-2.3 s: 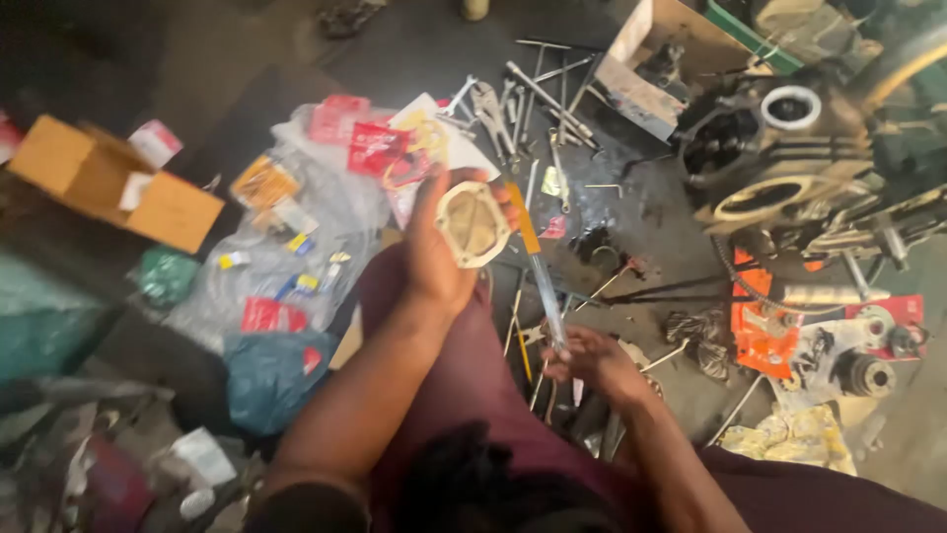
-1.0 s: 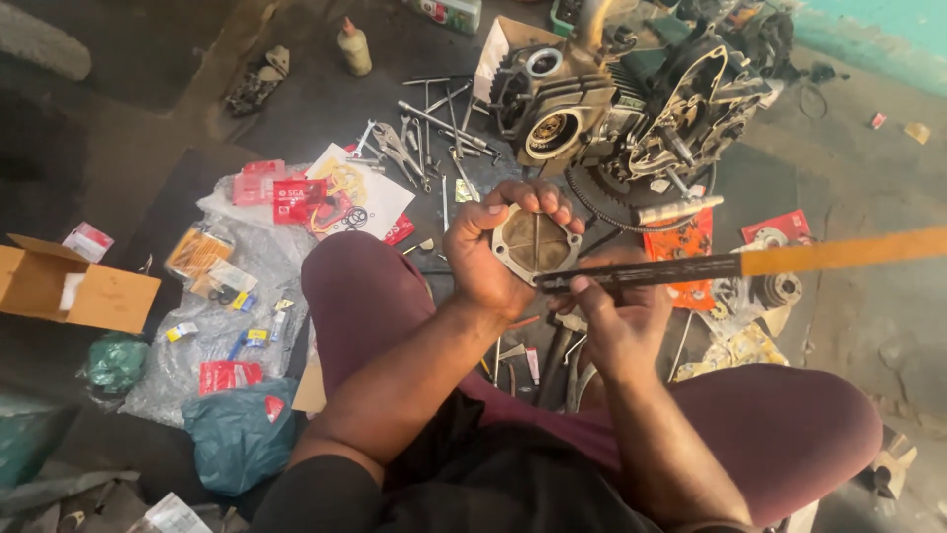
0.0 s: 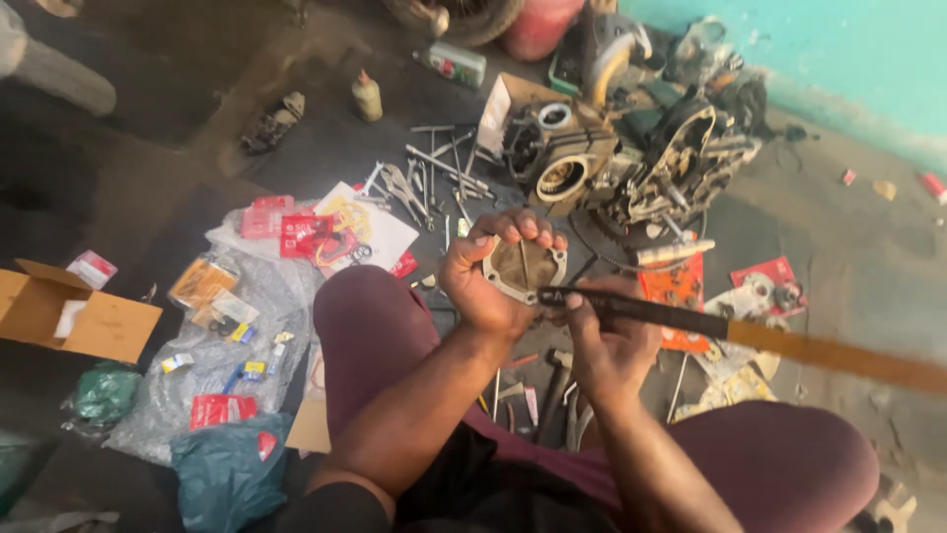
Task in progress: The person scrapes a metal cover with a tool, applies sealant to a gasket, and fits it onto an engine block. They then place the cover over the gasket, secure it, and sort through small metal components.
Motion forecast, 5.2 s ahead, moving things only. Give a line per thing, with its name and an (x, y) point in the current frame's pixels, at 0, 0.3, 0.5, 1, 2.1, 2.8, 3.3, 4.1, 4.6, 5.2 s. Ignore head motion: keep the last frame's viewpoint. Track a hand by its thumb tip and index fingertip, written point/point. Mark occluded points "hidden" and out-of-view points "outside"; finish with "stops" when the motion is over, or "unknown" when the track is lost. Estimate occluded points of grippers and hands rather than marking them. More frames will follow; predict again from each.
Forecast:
finned metal engine cover: (524, 266) (524, 268) (515, 263) (307, 335) (524, 267) (533, 259) (549, 239) (554, 249) (551, 245) (548, 239)
black and orange hacksaw blade: (728, 329) (728, 277) (707, 283) (675, 311) (760, 342) (749, 319) (832, 339) (788, 248) (785, 301) (805, 289)
left hand: (482, 245)/(509, 239) (484, 246)/(511, 239) (472, 243)/(498, 234) (246, 337)/(269, 333) (454, 213)/(511, 231) (461, 203)/(519, 221) (485, 196)/(526, 220) (522, 205)/(550, 209) (502, 213)/(529, 213) (494, 218)/(519, 212)
right hand: (581, 294)/(596, 281) (576, 284)/(586, 269) (567, 290)/(575, 277) (649, 321)/(655, 315) (590, 300)/(595, 286) (589, 294)/(593, 280) (632, 283)/(637, 269) (602, 264)/(600, 249) (605, 271)/(607, 255) (613, 268)/(615, 254)

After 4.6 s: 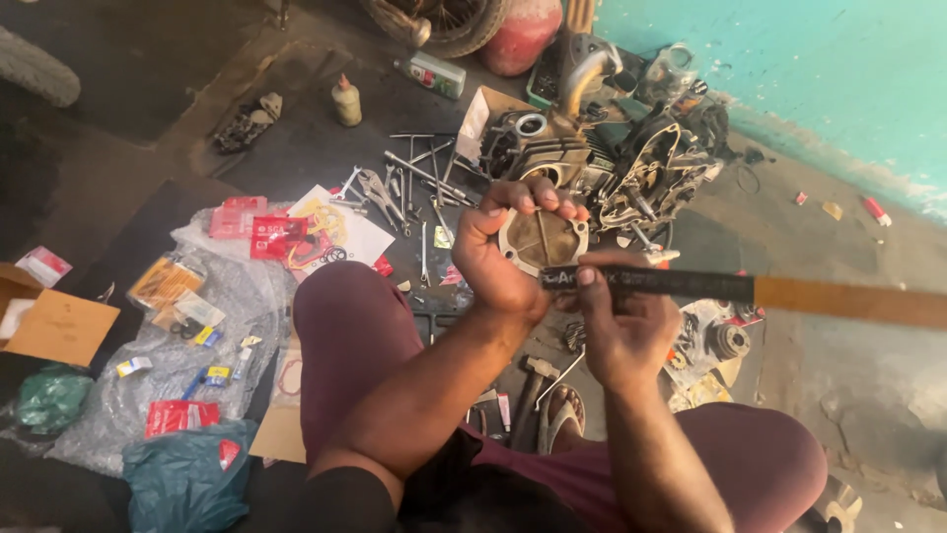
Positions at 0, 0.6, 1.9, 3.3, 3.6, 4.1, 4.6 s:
finned metal engine cover: (543, 241) (542, 234) (560, 247) (557, 248) (568, 275) (571, 292) (568, 301)
black and orange hacksaw blade: (755, 290) (771, 280) (767, 240) (726, 258) (773, 215) (735, 175) (707, 203)
left hand: (497, 211)/(523, 210) (491, 214)/(515, 209) (543, 197)/(569, 205) (546, 204)/(573, 210) (561, 219)/(587, 227) (565, 238)/(596, 224) (578, 238)/(597, 235)
right hand: (593, 267)/(594, 253) (599, 265)/(602, 252) (600, 258)/(599, 245) (576, 272)/(576, 260) (599, 256)/(600, 239) (587, 256)/(582, 245) (586, 264)/(580, 252)

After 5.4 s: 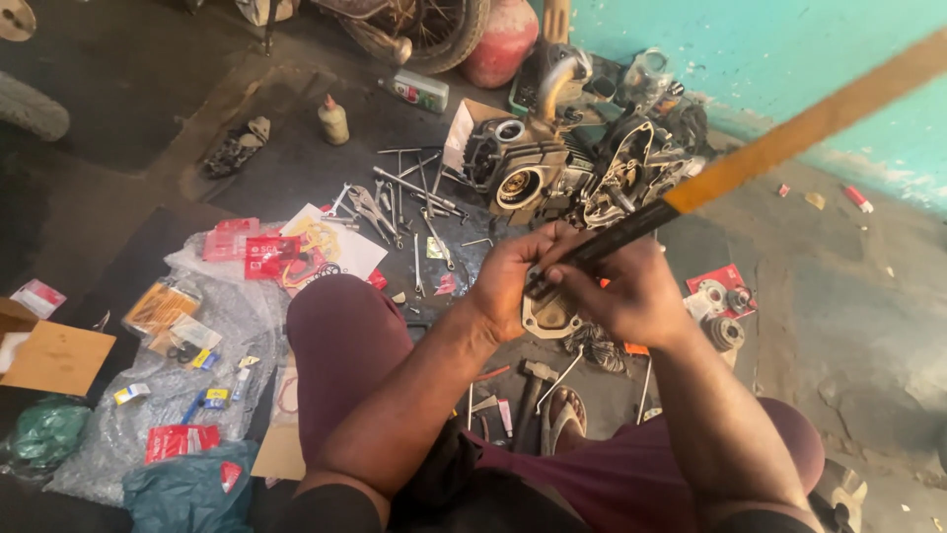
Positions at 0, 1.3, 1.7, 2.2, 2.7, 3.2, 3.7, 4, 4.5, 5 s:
finned metal engine cover: (552, 305) (554, 282) (550, 286) (551, 286) (549, 282) (544, 290) (541, 294) (532, 282) (521, 283) (521, 281)
black and orange hacksaw blade: (673, 204) (713, 191) (688, 189) (704, 187) (692, 181) (659, 189) (666, 199) (647, 225) (744, 281) (740, 281)
left hand: (560, 242)/(581, 241) (542, 229)/(549, 226) (541, 226)/(552, 224) (542, 235)/(551, 229) (534, 233)/(540, 227) (537, 236)/(545, 232) (536, 238)/(544, 236) (525, 238)/(535, 233) (507, 239)/(530, 238) (509, 232)/(533, 238)
right hand: (568, 256)/(562, 240) (567, 245)/(563, 232) (558, 248)/(553, 233) (558, 253)/(555, 241) (557, 250)/(555, 236) (551, 271)/(547, 260) (549, 279)/(543, 270) (556, 291)/(552, 279) (586, 299)/(587, 284) (593, 293)/(595, 278)

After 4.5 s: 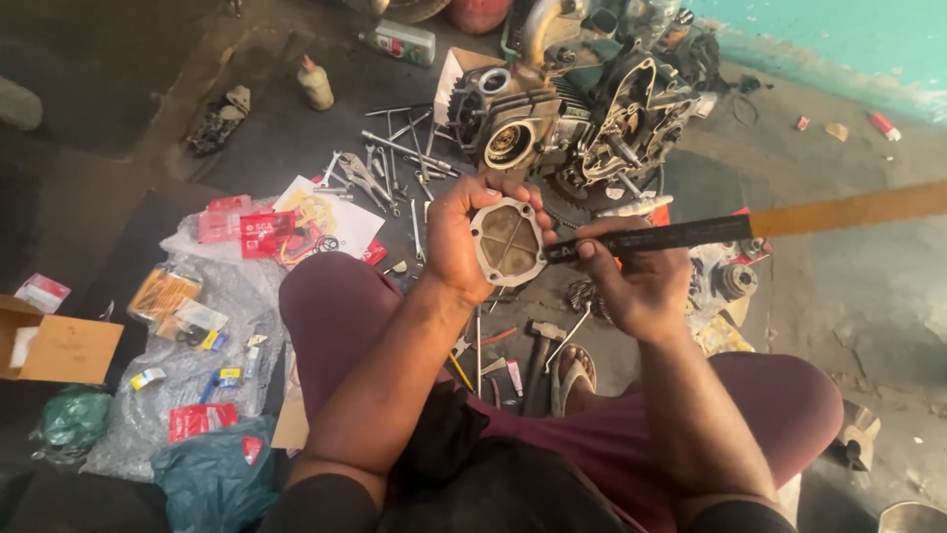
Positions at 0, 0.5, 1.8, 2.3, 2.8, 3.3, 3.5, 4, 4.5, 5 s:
finned metal engine cover: (507, 241) (507, 239) (508, 240) (502, 241) (470, 243) (469, 260) (470, 264) (478, 259) stops
black and orange hacksaw blade: (750, 225) (746, 225) (724, 224) (779, 262) (592, 396) (509, 277) (508, 279) (515, 282) (523, 277) (521, 275)
left hand: (489, 193)/(514, 192) (491, 186)/(517, 191) (492, 187)/(520, 191) (480, 193)/(505, 192) (438, 205)/(465, 200) (435, 226)/(458, 215) (437, 233)/(461, 221) (447, 225)/(468, 215) stops
right hand: (578, 254)/(579, 238) (586, 248)/(587, 231) (571, 258)/(570, 247) (622, 236)/(631, 223) (610, 341)/(576, 300) (518, 295)/(517, 260) (512, 300)/(519, 262) (518, 300)/(521, 265) (525, 294)/(531, 256) (521, 292)/(528, 256)

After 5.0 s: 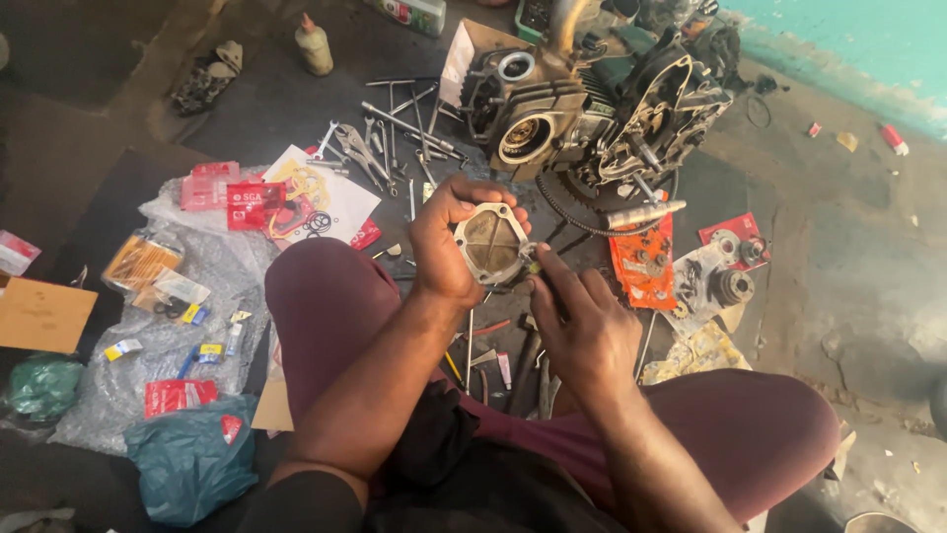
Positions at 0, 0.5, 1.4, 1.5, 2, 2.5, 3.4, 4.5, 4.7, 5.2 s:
finned metal engine cover: (491, 243) (492, 243) (488, 240) (489, 240) (482, 238) (482, 245) (501, 270) (432, 251) (459, 258) (476, 258)
black and orange hacksaw blade: (533, 265) (532, 259) (525, 255) (525, 253) (519, 254) (534, 262) (522, 261) (511, 324) (509, 332) (509, 332)
left hand: (462, 204)/(485, 196) (467, 206)/(485, 197) (460, 205)/(476, 197) (458, 210)/(475, 198) (455, 207)/(472, 197) (452, 210)/(469, 200) (482, 232)/(502, 228) (394, 222)/(422, 208) (425, 232)/(446, 217) (472, 224)/(486, 209)
right hand: (531, 282)/(542, 246) (529, 279)/(541, 245) (524, 275)/(535, 242) (523, 271)/(535, 237) (516, 270)/(528, 236) (529, 281)/(539, 245) (524, 280)/(531, 245) (490, 324)/(487, 305) (491, 297)/(502, 254) (499, 258)/(500, 254)

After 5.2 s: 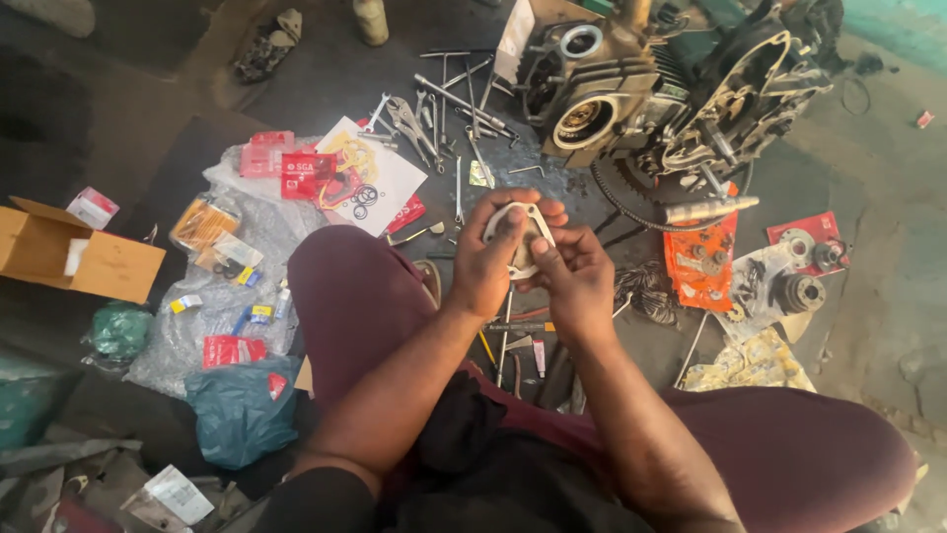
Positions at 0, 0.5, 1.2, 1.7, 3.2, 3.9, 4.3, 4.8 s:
finned metal engine cover: (519, 241) (556, 229) (568, 241) (570, 232) (516, 113) (527, 120) (286, 145) hidden
left hand: (519, 207)/(536, 191) (542, 234)/(539, 187) (545, 254)/(546, 196) (549, 249)/(547, 191) (532, 161)/(499, 80) (541, 157)/(520, 91) (239, 153)/(270, 124) (301, 339)/(298, 341)
right hand: (544, 243)/(544, 238) (586, 260)/(584, 237) (607, 263)/(600, 243) (625, 246)/(627, 207) (636, 210)/(636, 183) (649, 238)/(649, 216) (459, 453)/(424, 437) (458, 422)/(431, 401)

